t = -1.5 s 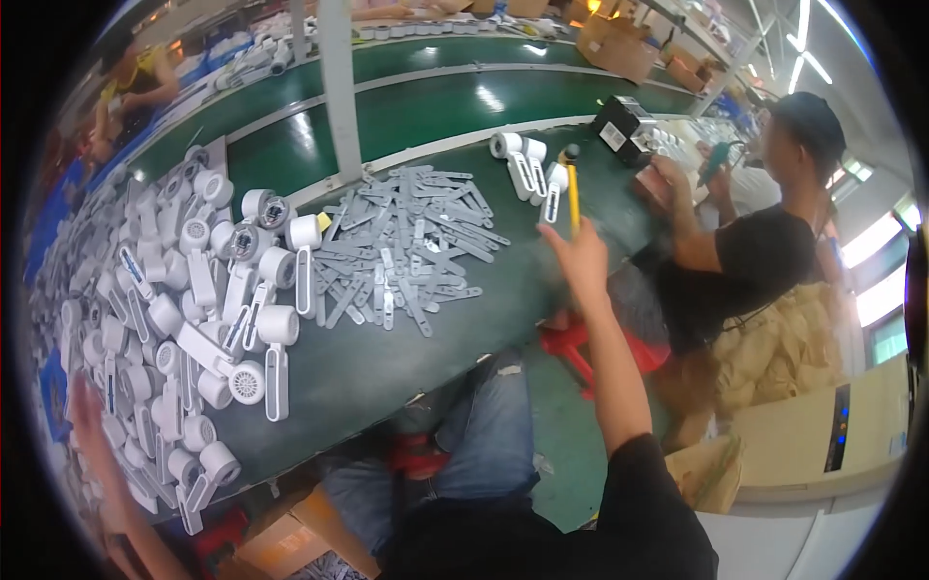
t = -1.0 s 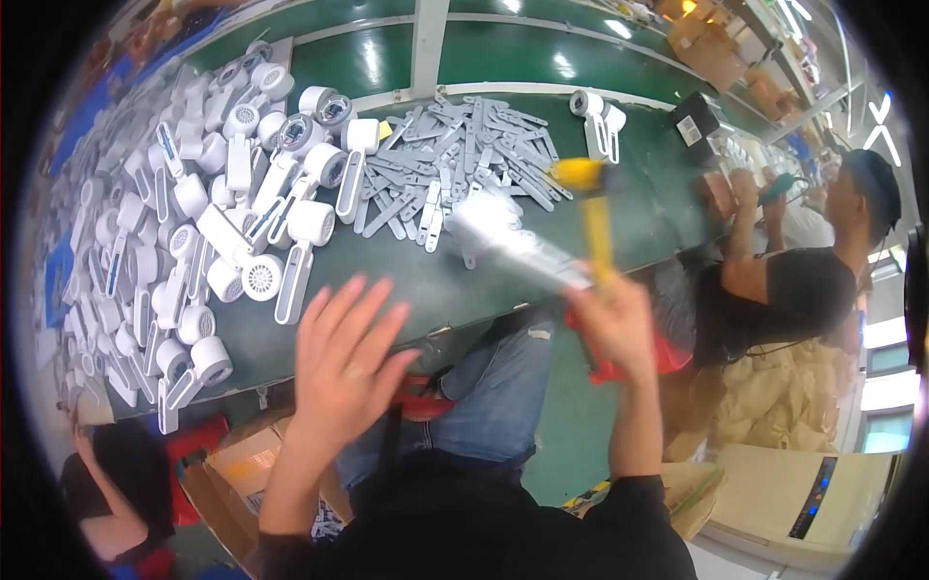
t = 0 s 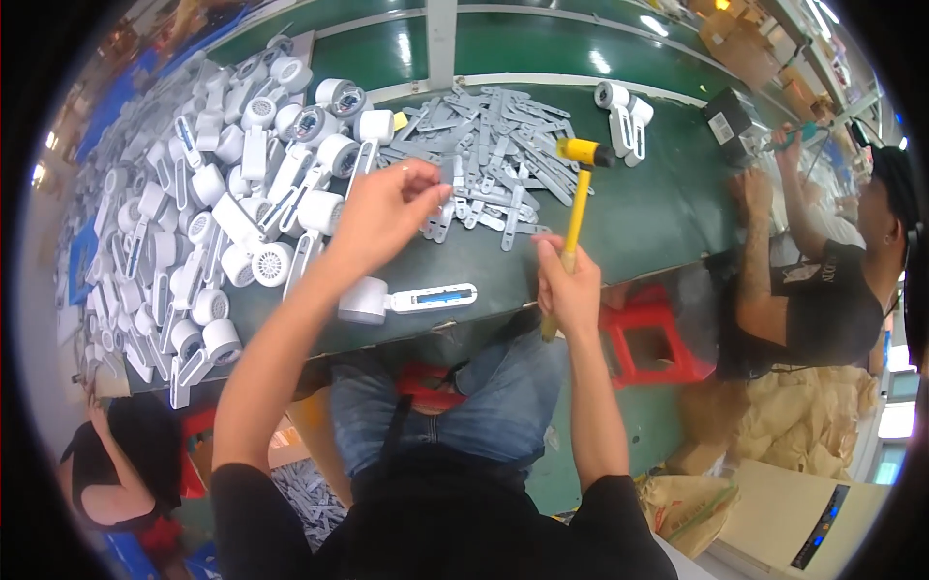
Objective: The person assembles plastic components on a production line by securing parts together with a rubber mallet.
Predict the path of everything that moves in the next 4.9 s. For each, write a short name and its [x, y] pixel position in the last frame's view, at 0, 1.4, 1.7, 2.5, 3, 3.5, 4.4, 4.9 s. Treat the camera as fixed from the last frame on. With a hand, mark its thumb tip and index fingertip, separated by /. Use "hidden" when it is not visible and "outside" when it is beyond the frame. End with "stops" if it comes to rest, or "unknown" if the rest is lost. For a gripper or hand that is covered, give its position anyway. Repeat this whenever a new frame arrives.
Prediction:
yellow-handled rubber mallet: [576, 220] [563, 219] [461, 242] [478, 245] [516, 286] [497, 330] [669, 179] [716, 226]
white handheld fan body: [406, 300] [406, 300] [372, 293] [380, 291] [384, 294] [386, 298] [209, 205] [91, 231]
white handheld fan body: hidden hidden hidden hidden hidden hidden [648, 157] [669, 200]
gray plastic cover strip: [444, 177] [498, 232] [424, 286] [431, 287] [436, 287] [430, 290] hidden hidden
left hand: [443, 199]/[439, 201] [444, 316]/[448, 261] [396, 308]/[388, 256] [403, 303]/[397, 282] [417, 299]/[425, 289] [418, 297]/[426, 261] [207, 242]/[224, 231] [78, 221]/[88, 215]
right hand: [534, 245]/[525, 241] [526, 250]/[519, 250] [459, 289]/[454, 277] [457, 279]/[450, 280] [514, 332]/[514, 291] [514, 383]/[513, 336] [632, 203]/[678, 199] [680, 244]/[681, 257]

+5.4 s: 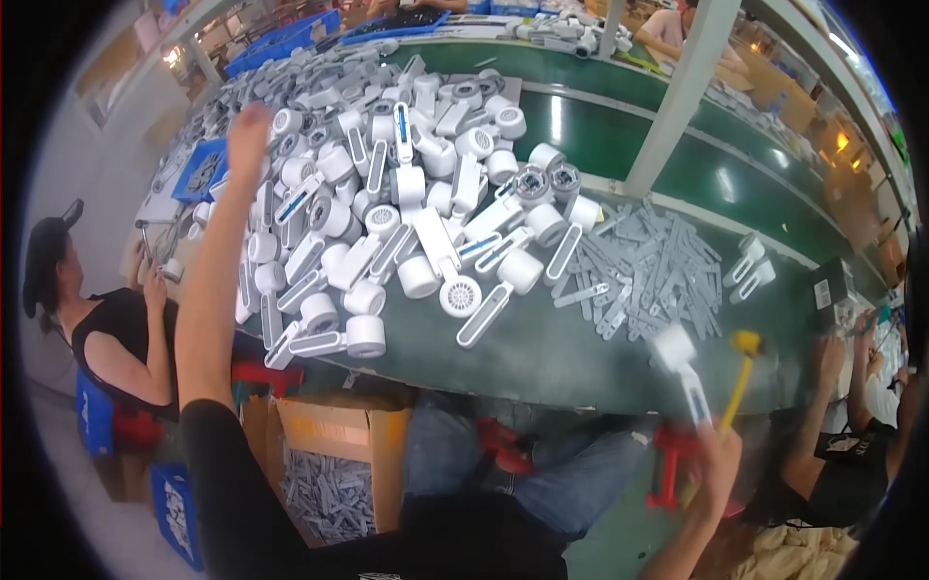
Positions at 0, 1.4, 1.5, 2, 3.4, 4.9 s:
yellow-handled rubber mallet: [737, 389] [699, 347] [702, 360] [685, 361] [645, 369] [634, 425]
white handheld fan body: [684, 371] [565, 364] [565, 364] [570, 362] [580, 366] [580, 365]
gray plastic cover strip: hidden hidden [603, 291] [631, 373] [600, 376] [599, 375]
left hand: [268, 112]/[266, 105] [567, 280]/[564, 272] [598, 301]/[588, 298] [567, 375]/[578, 347] [578, 377]/[593, 370] [568, 379]/[593, 368]
right hand: [705, 424]/[695, 428] [674, 357]/[666, 352] [673, 368]/[663, 359] [650, 388]/[642, 376] [630, 401]/[630, 379] [628, 464]/[639, 427]

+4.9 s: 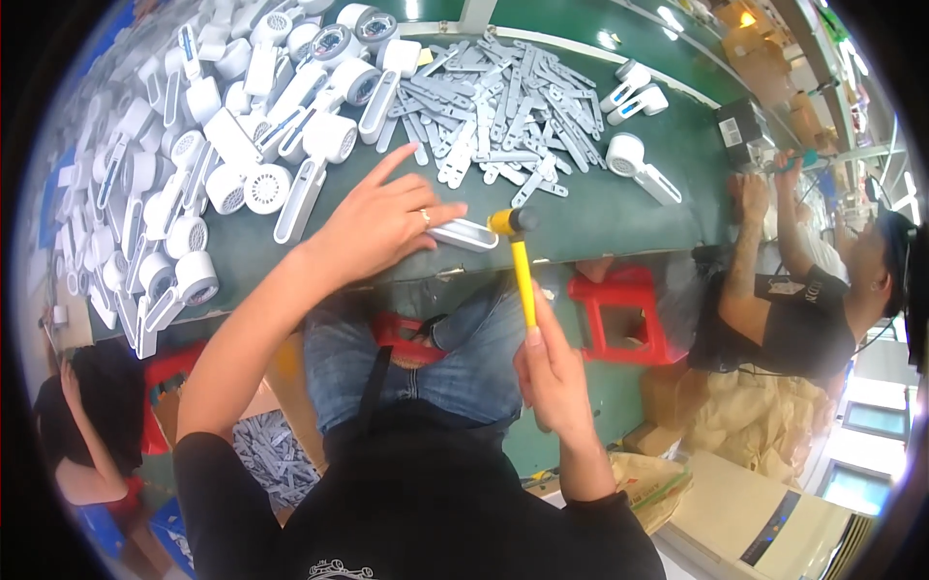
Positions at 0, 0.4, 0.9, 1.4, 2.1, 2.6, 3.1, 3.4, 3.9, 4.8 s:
yellow-handled rubber mallet: [524, 286] [523, 291] [438, 259] [410, 266] [561, 187] [585, 212] [686, 194] [683, 190] [532, 215] [603, 216]
white handheld fan body: [438, 226] [406, 212] [408, 216] [408, 212] [90, 112] [81, 161] hidden hidden hidden hidden
white handheld fan body: [642, 168] [642, 168] [642, 168] [642, 168] [642, 168] [642, 168] [652, 175] [638, 171] [463, 223] [435, 225]
gray plastic cover strip: [463, 233] [380, 230] [385, 232] [368, 241] hidden hidden hidden hidden hidden hidden
left hand: [427, 246]/[453, 226] [378, 273]/[386, 231] [368, 260]/[372, 236] [368, 254]/[335, 193] [78, 139]/[77, 141] [74, 157]/[75, 163] [93, 135]/[95, 113] [271, 242]/[280, 210] [442, 250]/[447, 217] [432, 246]/[428, 212]
right hand: [530, 334]/[533, 287] [527, 335]/[528, 286] [457, 319]/[463, 258] [439, 327]/[436, 267] [557, 212]/[561, 186] [579, 240]/[585, 219] [658, 217]/[695, 202] [663, 210]/[667, 204] [505, 251]/[510, 224] [548, 242]/[537, 240]

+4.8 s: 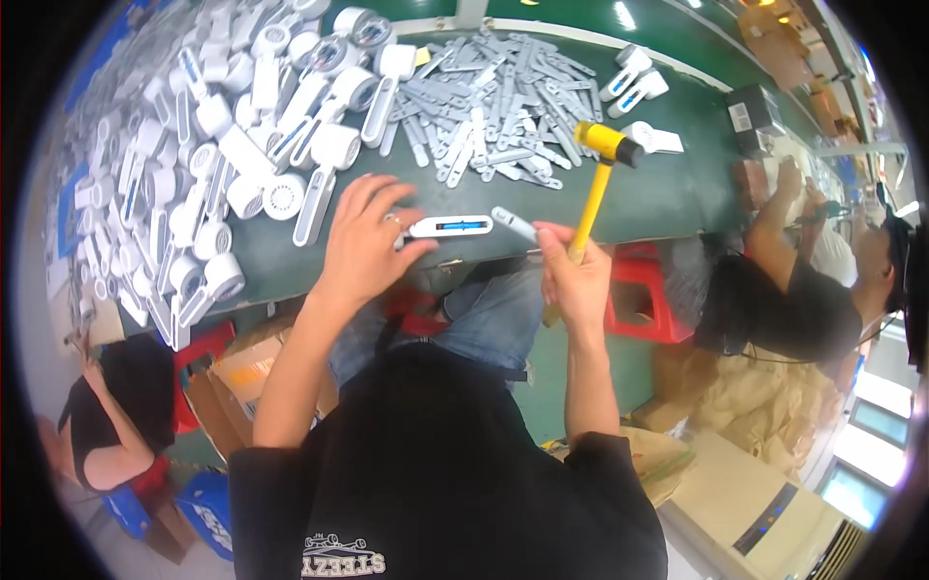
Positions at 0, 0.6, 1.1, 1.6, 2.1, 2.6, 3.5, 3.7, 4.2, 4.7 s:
yellow-handled rubber mallet: [591, 207] [483, 185] [525, 168] [595, 204] [497, 172] [495, 172] [536, 254] [541, 254] [553, 245] [466, 247]
white handheld fan body: [427, 228] [417, 220] [411, 217] [420, 218] [409, 205] [423, 203] [444, 205] [441, 206] [436, 230] [401, 203]
gray plastic cover strip: [518, 225] [452, 220] [460, 202] [519, 227] [451, 203] [462, 207] [469, 204] [467, 203] [426, 208] [385, 214]
left hand: [432, 238]/[426, 208] [433, 235]/[431, 212] [429, 238]/[433, 198] [409, 207]/[395, 185] [432, 216]/[430, 161] [435, 218]/[431, 204] [439, 210]/[454, 201] [439, 210]/[454, 201] [425, 229]/[448, 219] [371, 244]/[374, 221]
right hand: [537, 233]/[529, 229] [470, 223]/[468, 215] [493, 209]/[489, 202] [544, 239]/[534, 227] [474, 208]/[470, 202] [476, 207]/[475, 203] [525, 295]/[529, 259] [521, 297]/[527, 261] [546, 283]/[543, 251] [481, 295]/[478, 254]

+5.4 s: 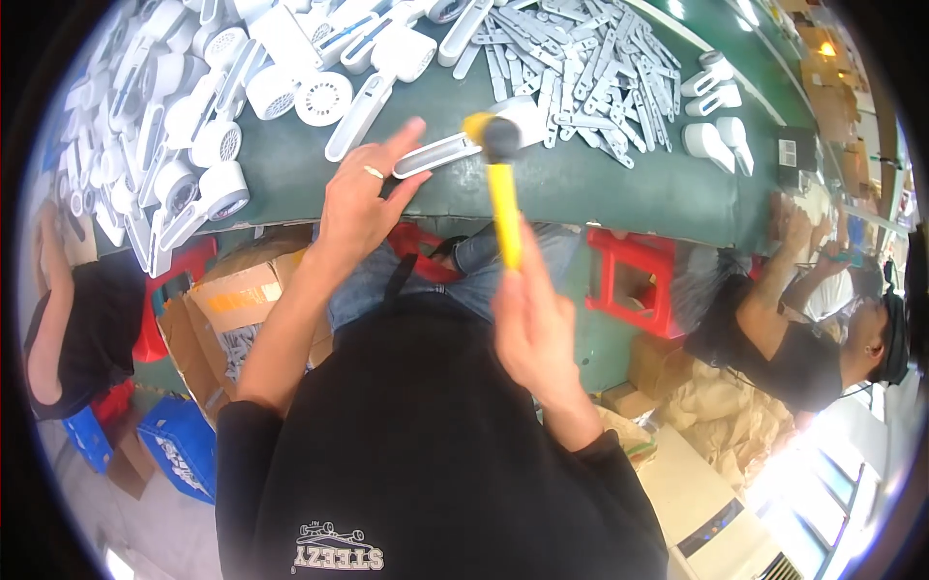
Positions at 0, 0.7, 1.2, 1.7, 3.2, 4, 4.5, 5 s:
yellow-handled rubber mallet: [504, 210] [731, 145] [718, 147] [718, 228] [671, 175] [617, 179] [588, 169] [585, 167]
white handheld fan body: [464, 144] [272, 61] hidden hidden hidden hidden hidden hidden
white handheld fan body: [707, 145] [702, 141] [701, 138] [698, 213] [508, 165] [501, 161] [503, 157] [512, 162]
gray plastic cover strip: hidden hidden hidden hidden [595, 134] [535, 170] [527, 170] [539, 175]
left hand: [423, 176]/[429, 135] [214, 151]/[202, 117] unknown
right hand: [507, 264]/[515, 210] [725, 179]/[738, 155] [717, 184]/[724, 168] [694, 260]/[700, 245] [642, 178]/[636, 161] [568, 188]/[564, 186] [554, 187]/[551, 177] [553, 184]/[547, 177]

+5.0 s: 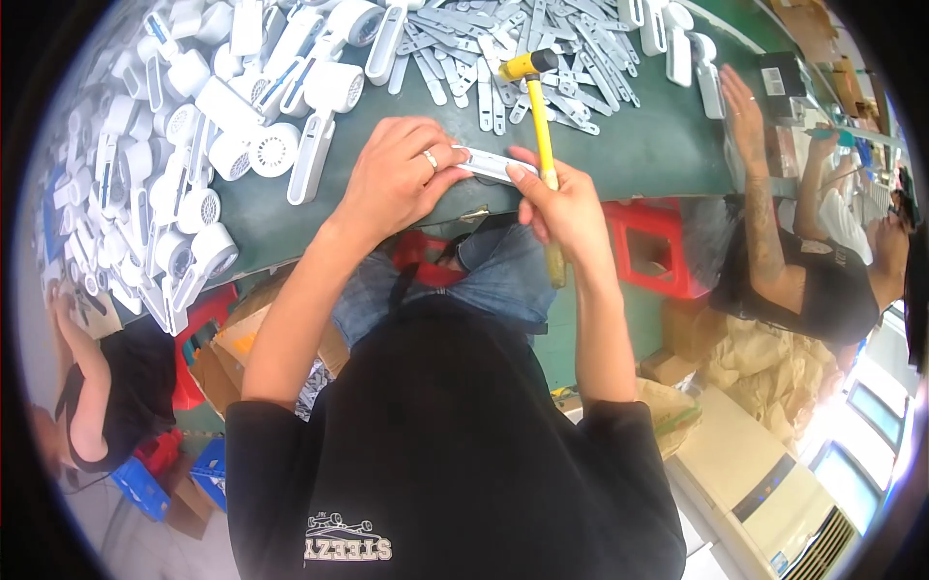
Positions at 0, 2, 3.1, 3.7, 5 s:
yellow-handled rubber mallet: [543, 145] [593, 225] [498, 193] [473, 209] [642, 185]
white handheld fan body: [464, 159] [447, 187] [435, 132] [434, 142] hidden
white handheld fan body: [708, 78] [708, 78] [708, 78] [708, 78] [571, 172]
gray plastic cover strip: [495, 165] hidden [412, 149] [405, 162] hidden
left hand: [463, 175]/[462, 157] [435, 186]/[464, 186] [393, 179]/[401, 156] [412, 178]/[389, 129] [60, 175]/[57, 171]
right hand: [512, 171]/[508, 165] [573, 275]/[594, 222] [507, 262]/[507, 213] [489, 274]/[492, 212] [609, 221]/[617, 209]

